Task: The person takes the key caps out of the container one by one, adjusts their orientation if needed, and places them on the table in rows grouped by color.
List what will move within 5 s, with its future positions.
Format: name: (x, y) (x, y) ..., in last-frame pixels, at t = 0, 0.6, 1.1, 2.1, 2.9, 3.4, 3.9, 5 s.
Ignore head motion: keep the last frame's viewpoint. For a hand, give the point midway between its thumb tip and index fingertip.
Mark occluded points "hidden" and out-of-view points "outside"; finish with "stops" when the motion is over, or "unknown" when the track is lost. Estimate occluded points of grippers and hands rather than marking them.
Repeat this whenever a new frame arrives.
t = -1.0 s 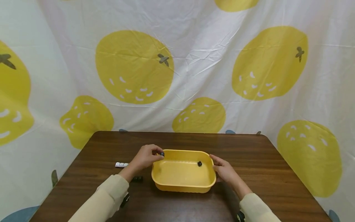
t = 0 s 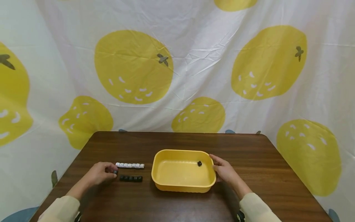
black key cap: (200, 163) (200, 163) (200, 163) (200, 163) (199, 165) (198, 167) (194, 165) (145, 154)
left hand: (122, 170) (124, 174) (126, 170) (193, 160) (199, 163) (199, 164) (194, 163) (150, 152)

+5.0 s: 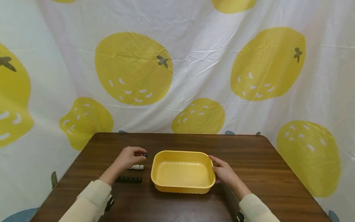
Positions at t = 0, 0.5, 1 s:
black key cap: (145, 155) (112, 167) (112, 176)
left hand: (150, 153) (120, 164) (118, 173)

